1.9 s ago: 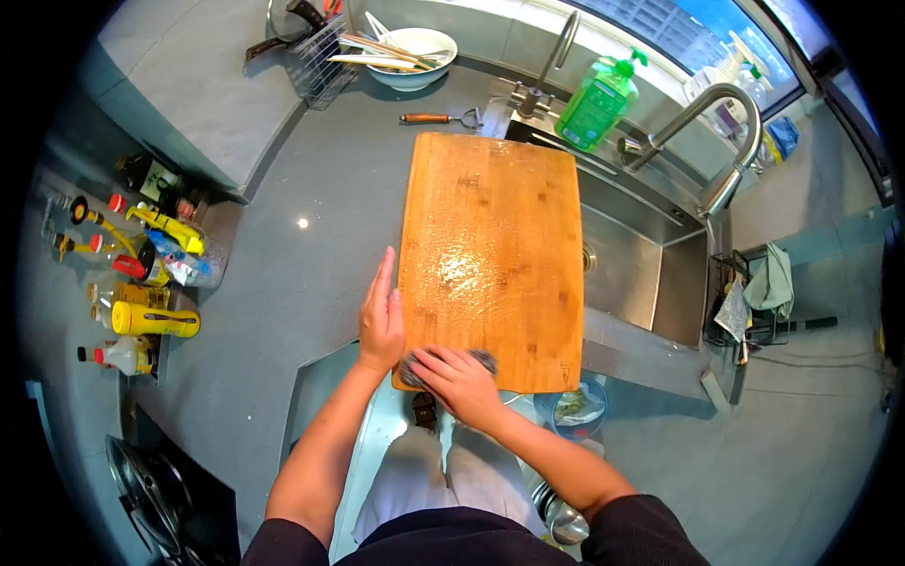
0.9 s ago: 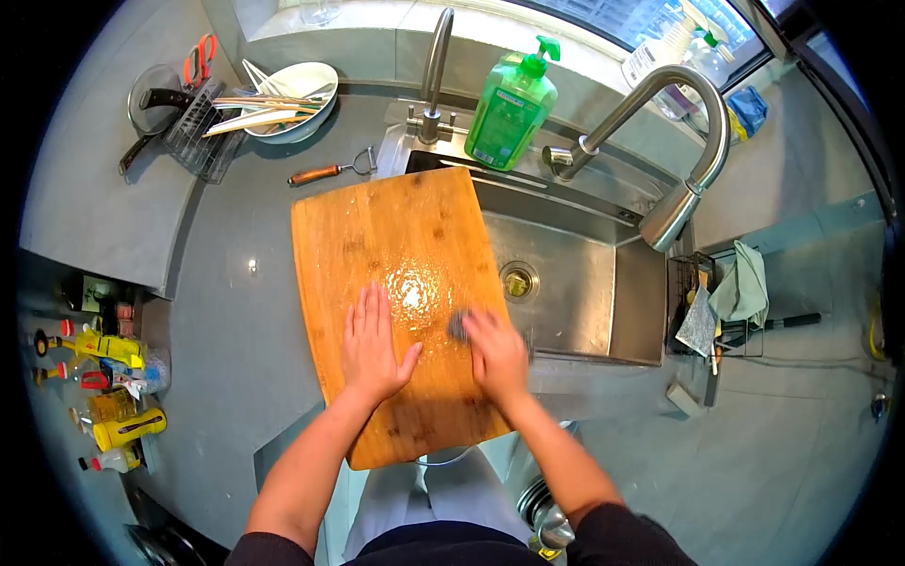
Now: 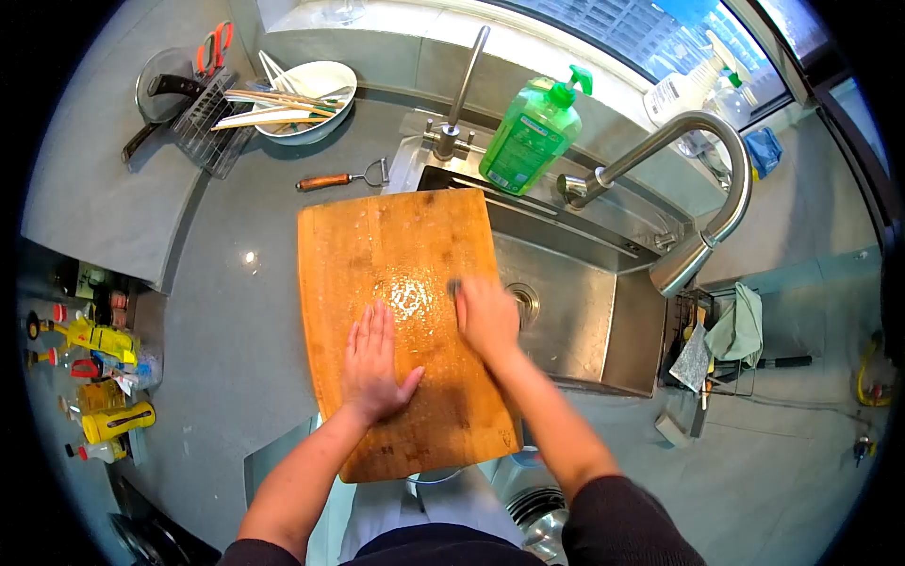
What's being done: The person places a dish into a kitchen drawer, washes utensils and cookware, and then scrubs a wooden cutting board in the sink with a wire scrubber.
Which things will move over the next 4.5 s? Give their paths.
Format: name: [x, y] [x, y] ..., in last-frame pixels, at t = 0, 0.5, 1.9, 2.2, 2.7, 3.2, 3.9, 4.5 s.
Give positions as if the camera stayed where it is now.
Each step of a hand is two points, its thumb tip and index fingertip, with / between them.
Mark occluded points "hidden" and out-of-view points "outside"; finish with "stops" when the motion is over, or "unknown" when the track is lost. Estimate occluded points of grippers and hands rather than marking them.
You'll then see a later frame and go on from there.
wooden cutting board: [407, 333] [407, 337] [406, 326] [406, 328] [398, 338] [401, 349] stops
gray wire scrubber: [471, 296] [477, 233] [449, 205] [445, 253] [449, 258] [449, 245] [464, 243] [491, 267]
left hand: [418, 369]/[386, 311] [422, 375]/[387, 313] [391, 328]/[349, 267] [395, 334]/[355, 269] [406, 250]/[387, 201] [411, 291]/[391, 234] stops
right hand: [458, 296]/[467, 288] [467, 234]/[473, 228] [433, 207]/[438, 202] [430, 258]/[436, 243] [433, 264]/[439, 242] [433, 237]/[438, 233] [452, 240]/[456, 237] [477, 264]/[483, 258]

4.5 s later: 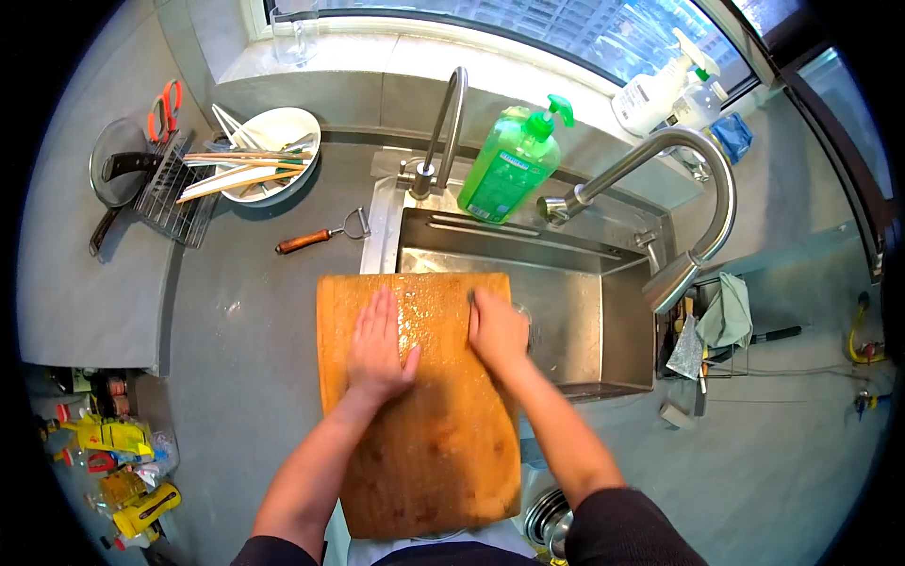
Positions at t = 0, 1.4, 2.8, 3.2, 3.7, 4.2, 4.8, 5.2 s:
gray wire scrubber: [488, 306] [505, 334] [484, 268] [493, 277] [487, 340] [485, 347] [446, 360] [433, 300]
left hand: [417, 345]/[390, 293] [419, 347]/[394, 294] [444, 371]/[420, 312] [444, 372]/[420, 313] [446, 370]/[422, 313] [439, 375]/[420, 319] [415, 378]/[377, 318] [417, 378]/[373, 320]
right hand: [474, 304]/[478, 298] [493, 335]/[497, 329] [485, 282]/[486, 274] [500, 285]/[502, 277] [497, 346]/[497, 336] [467, 382]/[479, 355] [440, 333]/[447, 332] [431, 289]/[434, 288]

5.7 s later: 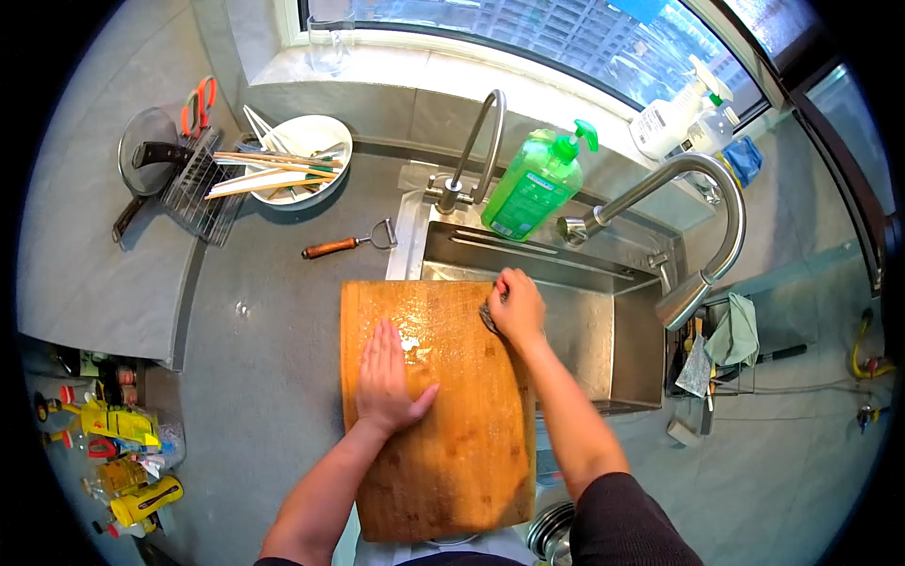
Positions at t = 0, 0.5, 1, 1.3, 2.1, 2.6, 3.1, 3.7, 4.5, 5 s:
gray wire scrubber: [495, 311] [441, 294] [376, 298] [382, 286] [373, 297] [387, 307] [389, 301] [385, 296] [414, 304] [437, 326]
left hand: [432, 385]/[392, 326] [397, 386]/[360, 338] unknown
right hand: [494, 288]/[501, 289] [434, 289]/[435, 274] [375, 299]/[372, 291] [378, 286]/[375, 276] [372, 294]/[367, 287] [392, 307]/[388, 299] [387, 293]/[384, 279] [386, 292]/[382, 281] [412, 288]/[411, 277] [432, 322]/[429, 304]

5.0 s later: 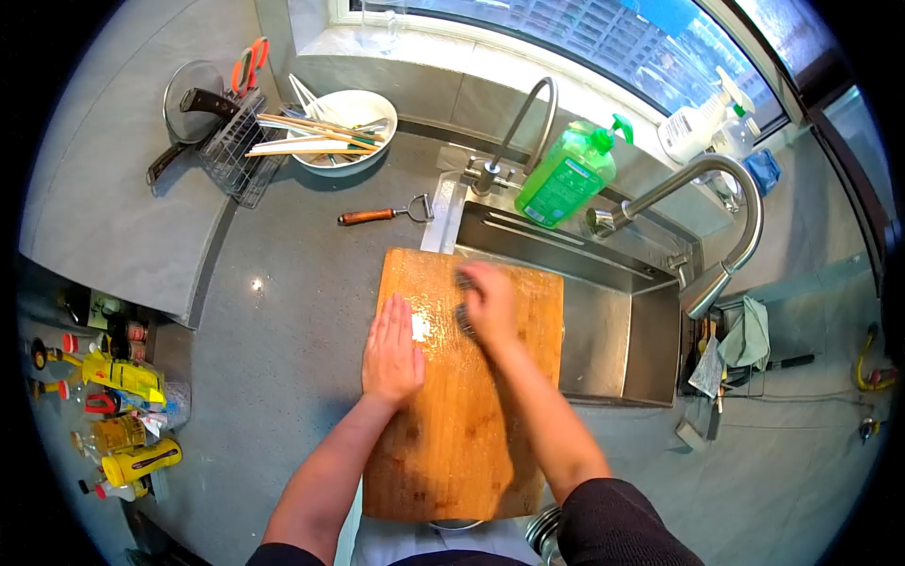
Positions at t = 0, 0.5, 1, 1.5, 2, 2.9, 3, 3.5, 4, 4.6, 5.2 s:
gray wire scrubber: [470, 299] [448, 346] [509, 368] [544, 340] [514, 310] [395, 327] [403, 295] [398, 317] [448, 355] [425, 365] [425, 402]
left hand: [415, 350]/[404, 303] [415, 348]/[407, 302] [416, 348]/[407, 302] [416, 349]/[410, 302] [416, 347]/[409, 304] [403, 384]/[383, 342] [401, 385]/[381, 343] [398, 384]/[376, 341] [442, 399]/[434, 350] [444, 372]/[429, 357] [439, 403]/[433, 392]
right hand: [465, 294]/[463, 277] [445, 360]/[445, 323] [509, 369]/[501, 335] [547, 339]/[552, 309] [508, 306]/[508, 275] [403, 319]/[380, 303] [408, 286]/[388, 268] [405, 311]/[391, 289] [470, 389]/[478, 350] [473, 383]/[476, 344] [486, 380]/[480, 342]

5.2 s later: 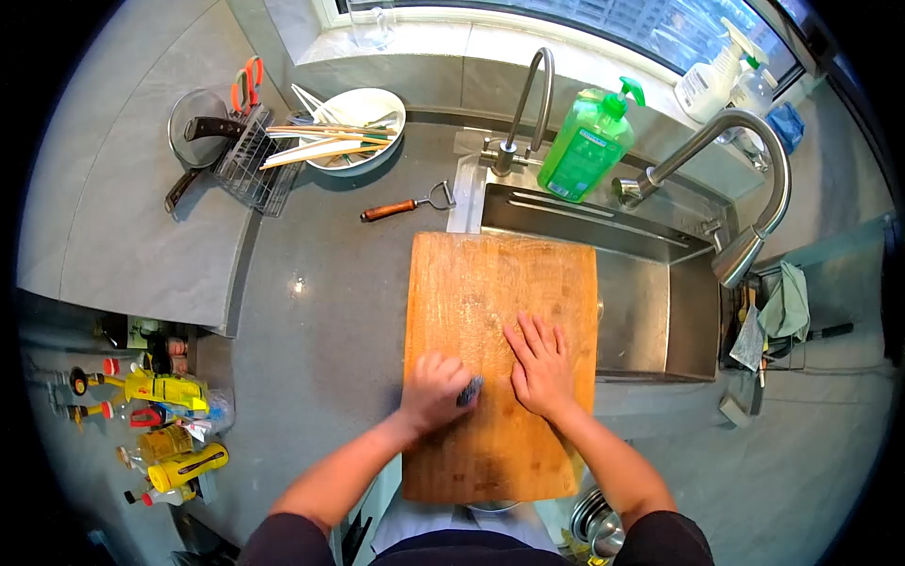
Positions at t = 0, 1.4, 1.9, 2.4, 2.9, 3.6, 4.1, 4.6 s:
gray wire scrubber: [460, 389] [428, 335] [498, 391] [505, 389] [512, 395] [550, 395] [552, 351] [577, 325]
left hand: [474, 389]/[467, 378] [417, 414]/[401, 381] [453, 385]/[441, 351] [457, 381]/[442, 343] [456, 382]/[443, 344] [458, 379]/[444, 341] [481, 391]/[443, 369] [515, 424]/[483, 395]
right hand: [520, 364]/[511, 325] [431, 359]/[413, 348] [513, 408]/[488, 385] [509, 417]/[497, 392] [515, 402]/[507, 378] [547, 411]/[553, 388] [545, 370]/[558, 345] [559, 342]/[578, 318]

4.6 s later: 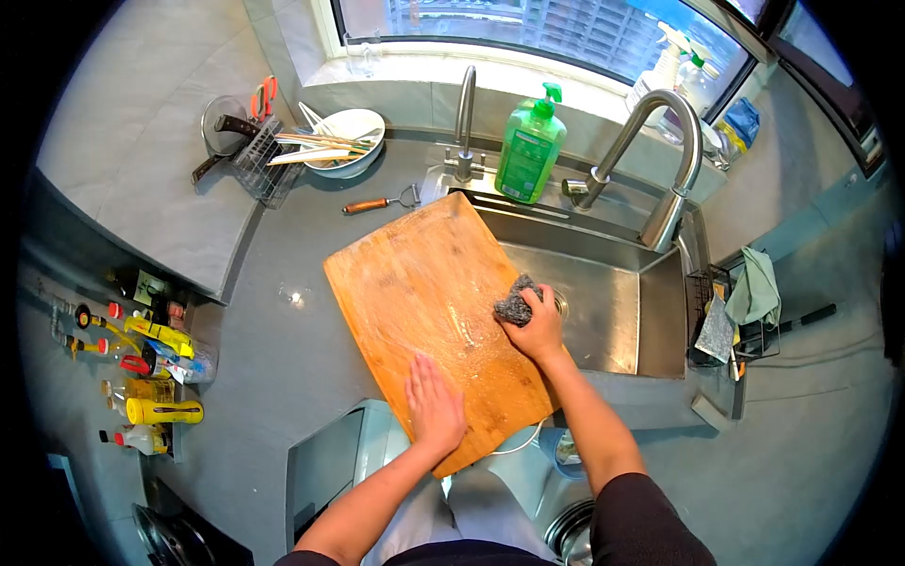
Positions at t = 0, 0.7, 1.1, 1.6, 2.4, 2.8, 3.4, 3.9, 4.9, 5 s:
wooden cutting board: [444, 328] [439, 313] [443, 332] [436, 334] [446, 355] [448, 359] [451, 364] [456, 363] stops
gray wire scrubber: [518, 301] [467, 345] [463, 363] [453, 352] [510, 301] [549, 311] [556, 305] [551, 343] [517, 389] [455, 375]
left hand: [459, 395]/[427, 360] [346, 280]/[323, 256] [346, 370]/[315, 340] [341, 331]/[323, 320] [388, 304]/[381, 267] unknown
right hand: [501, 317]/[519, 295] [444, 372]/[468, 344] [449, 392]/[461, 364] [436, 380]/[451, 350] [500, 310]/[497, 286] [534, 323]/[538, 296] [534, 327]/[539, 299] [529, 363]/[535, 334] [501, 407]/[505, 381] [453, 405]/[451, 378]

